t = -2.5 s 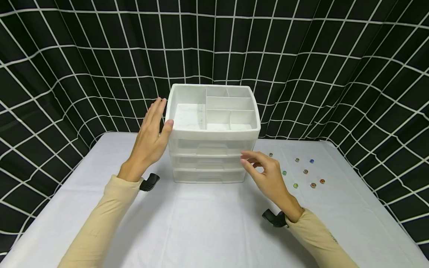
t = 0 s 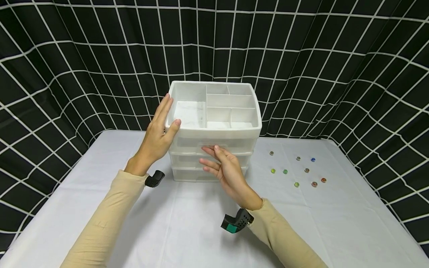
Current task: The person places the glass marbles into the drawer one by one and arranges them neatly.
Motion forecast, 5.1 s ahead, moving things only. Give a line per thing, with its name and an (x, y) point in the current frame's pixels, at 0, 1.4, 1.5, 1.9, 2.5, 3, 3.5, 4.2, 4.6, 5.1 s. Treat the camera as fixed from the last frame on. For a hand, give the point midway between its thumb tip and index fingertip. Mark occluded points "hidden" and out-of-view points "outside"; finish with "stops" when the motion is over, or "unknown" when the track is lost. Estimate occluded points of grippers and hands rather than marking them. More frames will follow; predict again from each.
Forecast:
clear plastic drawer: (214, 145) (213, 153) (213, 154) (212, 157) stops
right hand: (216, 147) (215, 165) (215, 166) (215, 171) (215, 178) (214, 182) (216, 183) (214, 181) (214, 179) (209, 189)

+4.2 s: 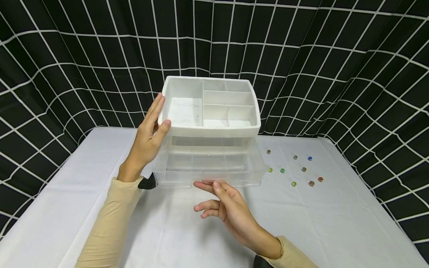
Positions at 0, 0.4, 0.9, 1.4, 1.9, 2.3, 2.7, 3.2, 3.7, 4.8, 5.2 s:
right hand: (211, 183) (211, 181) (206, 191) (219, 192) (259, 170) (288, 147) (285, 142) (280, 147) (277, 154) (273, 170) (273, 173)

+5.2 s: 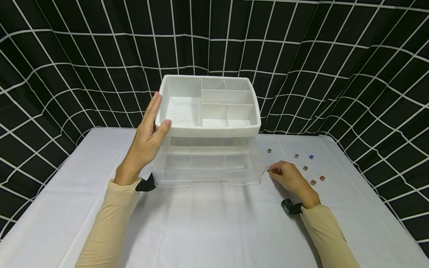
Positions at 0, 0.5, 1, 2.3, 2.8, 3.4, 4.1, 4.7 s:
yellow-green glass marble: (271, 171) (270, 170) (271, 166) (269, 162) (268, 158) (270, 153) (269, 147) (255, 142)
right hand: (274, 173) (273, 172) (274, 168) (273, 162) (271, 158) (274, 154) (274, 149) (262, 145)

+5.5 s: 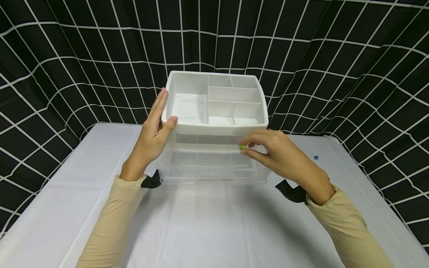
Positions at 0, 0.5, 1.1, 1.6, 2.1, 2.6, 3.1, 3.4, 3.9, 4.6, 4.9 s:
yellow-green glass marble: (242, 147) (233, 152) (230, 157) (229, 160) (205, 165) (173, 172) stops
right hand: (246, 150) (239, 156) (236, 162) (236, 162) (244, 154) (258, 151) (272, 153) (277, 155) (282, 162) (286, 166) (289, 165)

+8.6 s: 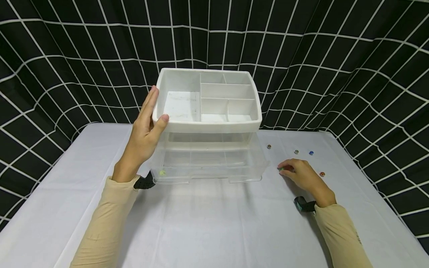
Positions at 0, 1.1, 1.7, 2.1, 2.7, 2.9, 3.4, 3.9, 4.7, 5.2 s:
green glass marble: (281, 169) (280, 164) (278, 162) (278, 161) (279, 159) (279, 158) (277, 156) (274, 146) (256, 139) (242, 141)
right hand: (284, 170) (282, 165) (281, 163) (280, 162) (279, 162) (280, 161) (279, 157) (276, 148) (260, 142) (245, 145)

